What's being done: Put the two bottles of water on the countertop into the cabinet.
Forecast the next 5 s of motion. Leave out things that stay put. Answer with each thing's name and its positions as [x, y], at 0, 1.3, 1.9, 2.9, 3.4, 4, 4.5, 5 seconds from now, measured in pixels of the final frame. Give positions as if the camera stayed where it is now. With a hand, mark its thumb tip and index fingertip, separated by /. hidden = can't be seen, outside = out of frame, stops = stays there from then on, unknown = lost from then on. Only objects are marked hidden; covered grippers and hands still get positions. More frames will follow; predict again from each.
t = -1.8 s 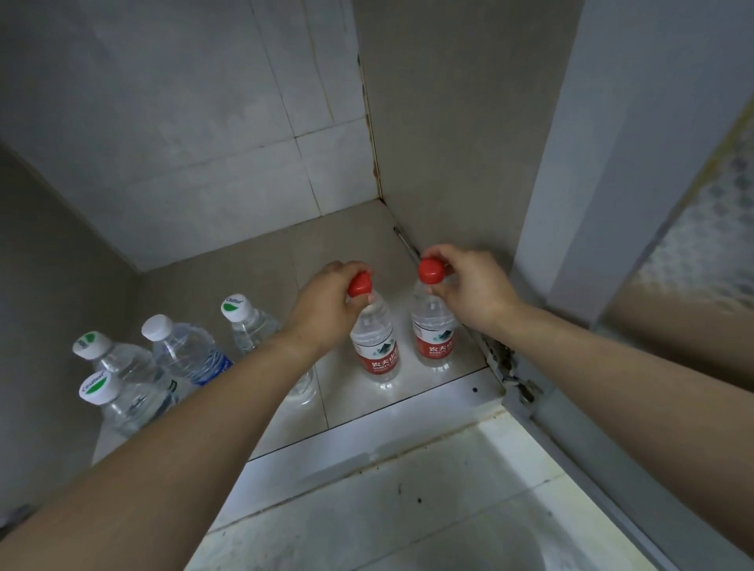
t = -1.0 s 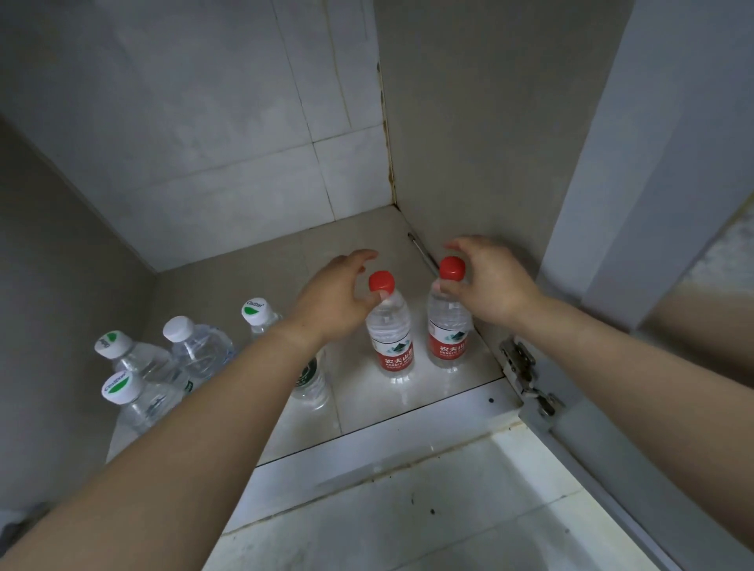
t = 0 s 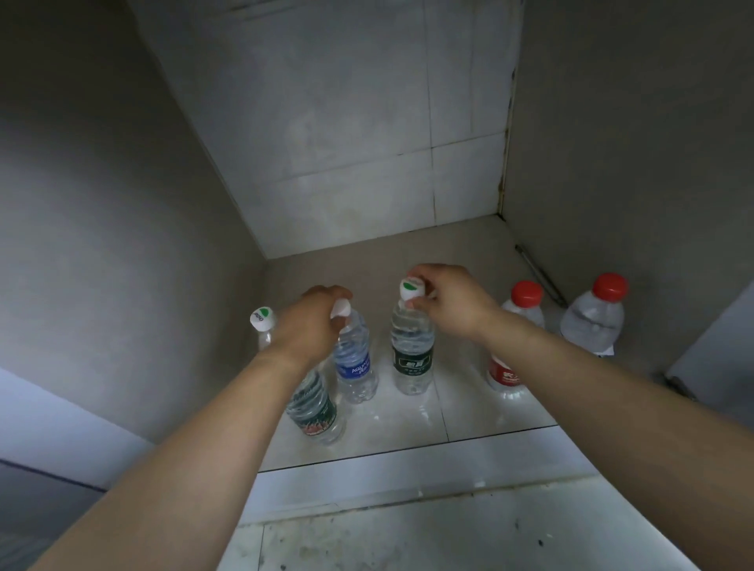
green-label water bottle: [412, 339] [575, 282] [572, 288] stops
blue-label water bottle: [351, 353] [500, 283] [491, 297] [403, 357] [400, 382] stops
green-label water bottle: [310, 400] [310, 400] [310, 400] [342, 389] [366, 402] [348, 395] [356, 402] [392, 414]
green-label water bottle: [269, 334] [269, 334] [269, 334] [269, 334] [269, 334] [290, 364] [311, 399] [331, 402]
left hand: [343, 313]/[348, 290] [497, 254]/[508, 235] [392, 325]/[386, 293] [340, 361]/[330, 333] [341, 384]/[334, 342] [276, 335]/[282, 310] [304, 358]/[307, 336] [336, 374]/[336, 344]
right hand: [407, 300]/[407, 286] [586, 256]/[574, 237] [480, 267]/[483, 241] [393, 328]/[381, 300] [374, 357]/[360, 321] [339, 366]/[348, 346] [344, 357]/[359, 334] [392, 365]/[379, 339]

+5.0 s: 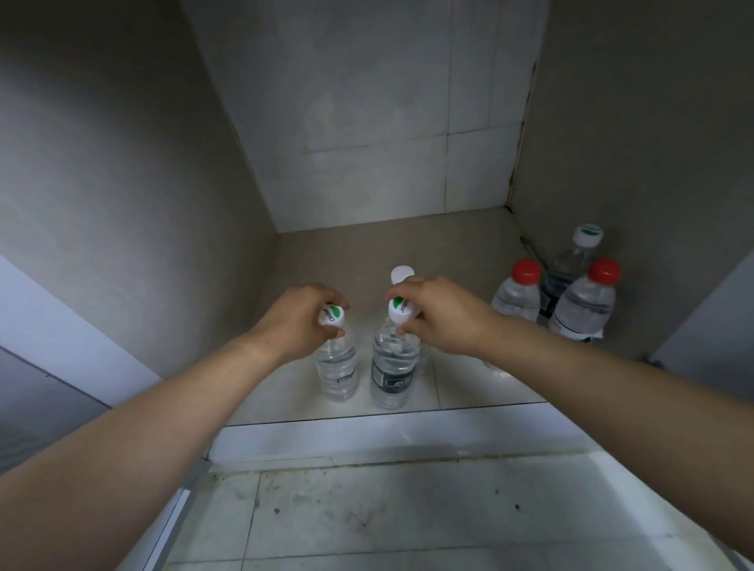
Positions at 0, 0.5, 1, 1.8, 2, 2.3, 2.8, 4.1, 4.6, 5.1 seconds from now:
red-capped water bottle: [514, 312] [514, 312] [514, 312] [514, 312] [514, 312] [514, 312] [514, 312] [524, 329] stops
blue-label water bottle: [402, 292] [402, 292] [402, 292] [419, 305] [416, 305] [451, 289] [468, 292] [470, 281] [459, 276] [451, 273]
green-label water bottle: [395, 357] [485, 273] [503, 265] [500, 274] stops
green-label water bottle: [336, 357] [412, 367] [432, 357] [424, 358] [407, 352] [402, 334] [433, 335] [476, 336] stops
left hand: [342, 331]/[345, 304] [410, 334]/[410, 308] [433, 328]/[432, 301] [424, 328]/[427, 302] [410, 325]/[410, 300] [409, 302]/[409, 279] [444, 302]/[445, 280] [479, 261]/[472, 243] [463, 253]/[457, 235] [485, 310]/[481, 282]
right hand: [396, 324]/[385, 300] [489, 231]/[483, 200] [508, 245]/[500, 224] [403, 289]/[393, 264] [409, 285]/[400, 266] [440, 250]/[437, 244] [481, 261]/[481, 228] [522, 307]/[525, 275] [521, 307]/[523, 275] [527, 304]/[528, 278]

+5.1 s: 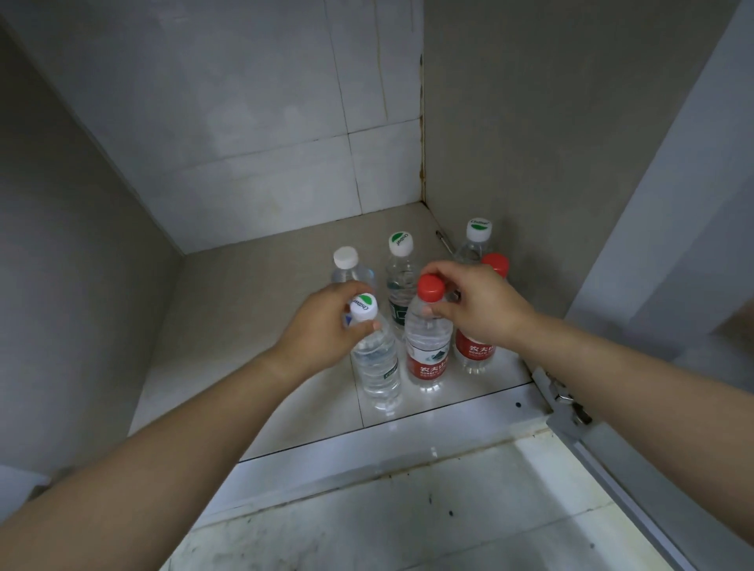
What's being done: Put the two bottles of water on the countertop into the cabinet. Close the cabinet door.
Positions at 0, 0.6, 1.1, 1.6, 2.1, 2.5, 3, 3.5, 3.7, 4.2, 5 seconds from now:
left hand: [380, 324]/[374, 294] [373, 313]/[369, 285] [383, 313]/[374, 278] [370, 297]/[353, 256] unknown
right hand: [421, 311]/[420, 283] [416, 311]/[420, 283] [420, 307]/[422, 269] [464, 317]/[483, 249] unknown

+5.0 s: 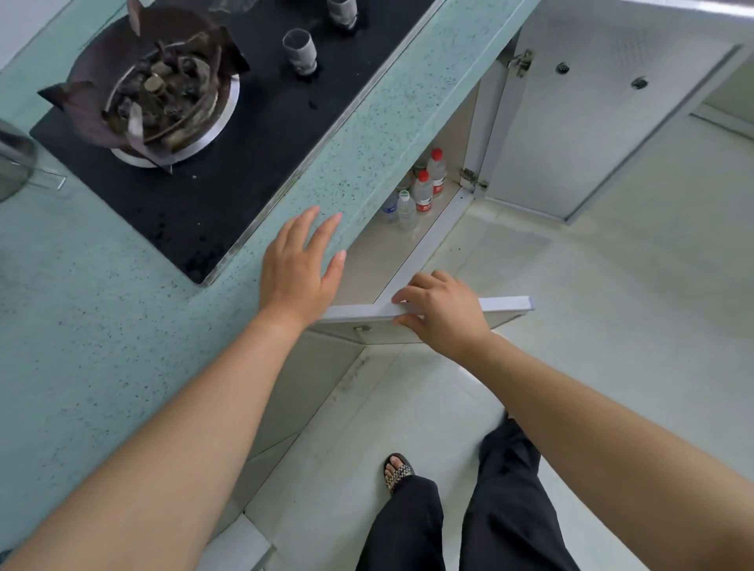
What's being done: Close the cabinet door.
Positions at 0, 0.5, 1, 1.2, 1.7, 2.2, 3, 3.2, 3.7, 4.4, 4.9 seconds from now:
cabinet door: [412, 323] [397, 279] [397, 265] [396, 260] [388, 242] [383, 256] stops
cabinet door: [595, 106] [595, 106] [595, 106] [595, 106] [595, 106] [595, 106] [595, 106] [595, 106] [595, 106] [595, 106] [578, 108]
left hand: [338, 251]/[332, 218] [358, 209]/[357, 181] [358, 207]/[358, 176] [359, 206]/[358, 175] [359, 207]/[358, 179] [404, 191]/[381, 159] outside outside outside outside outside/[589, 2]
right hand: [400, 319]/[399, 304] [461, 218]/[464, 198] [452, 195]/[458, 173] [452, 185]/[457, 167] [420, 155]/[431, 142] [511, 154]/[527, 120] outside outside outside outside outside

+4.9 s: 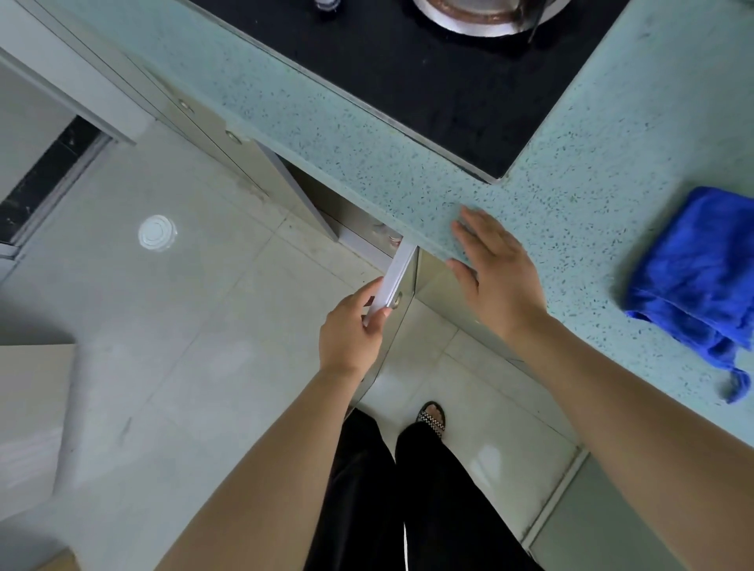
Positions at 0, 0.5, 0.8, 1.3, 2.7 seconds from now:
cabinet door: [377, 330] [355, 301] [338, 280] [330, 250] [336, 219]
left hand: [385, 305]/[380, 277] [351, 282]/[352, 266] [338, 265]/[344, 250] [264, 219]/[263, 206] [269, 154]/[223, 119]
right hand: [454, 259]/[459, 223] [448, 257]/[453, 230] [393, 244]/[401, 205] [364, 213]/[373, 184] [361, 192]/[379, 178]

